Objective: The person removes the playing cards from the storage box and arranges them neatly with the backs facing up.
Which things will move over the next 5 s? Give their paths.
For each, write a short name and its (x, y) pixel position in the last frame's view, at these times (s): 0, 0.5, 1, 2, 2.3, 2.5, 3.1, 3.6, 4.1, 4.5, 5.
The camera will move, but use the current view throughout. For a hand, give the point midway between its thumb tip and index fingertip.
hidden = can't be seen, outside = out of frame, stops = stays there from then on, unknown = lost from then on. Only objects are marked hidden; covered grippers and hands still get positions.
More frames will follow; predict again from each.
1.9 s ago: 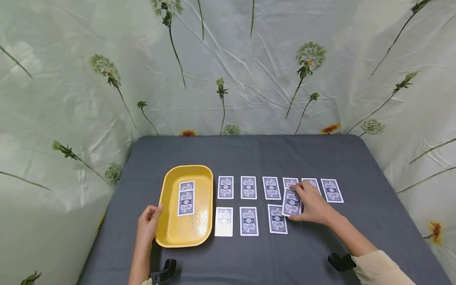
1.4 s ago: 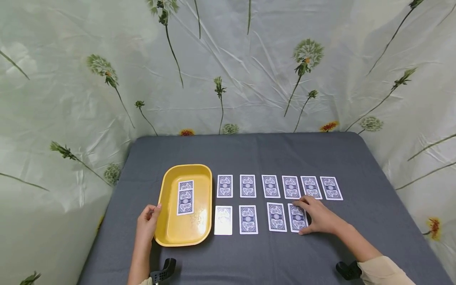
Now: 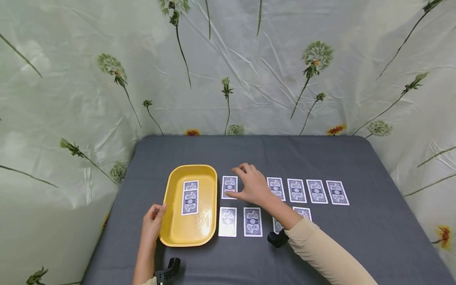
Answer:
blue-backed playing card: (190, 202) (190, 202) (190, 202) (188, 206) (188, 207) (189, 208) (185, 204) (201, 186) (238, 181) (277, 185) (316, 205)
right hand: (227, 183) (193, 187) (178, 201) (185, 207) (186, 209) (185, 210) (181, 205) (197, 189) (235, 182) (274, 187) (315, 208)

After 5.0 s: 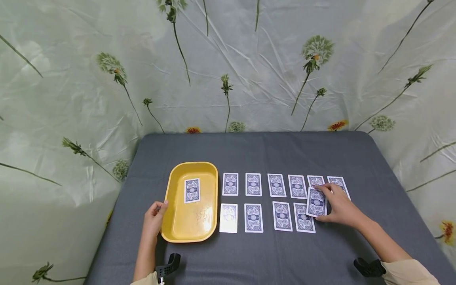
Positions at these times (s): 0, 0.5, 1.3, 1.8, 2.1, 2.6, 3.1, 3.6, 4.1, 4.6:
blue-backed playing card: (316, 202) (327, 220) stops
right hand: (315, 204) (324, 223) (307, 204) (267, 182) (239, 178) (199, 182) (174, 190) (183, 193) (186, 197) (185, 198)

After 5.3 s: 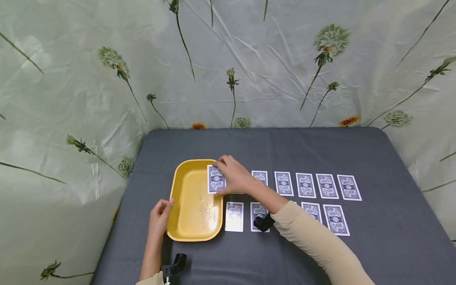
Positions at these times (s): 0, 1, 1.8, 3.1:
blue-backed playing card: (217, 179) (293, 181) (353, 205) (359, 221)
right hand: (212, 180) (290, 182) (350, 208) (356, 222)

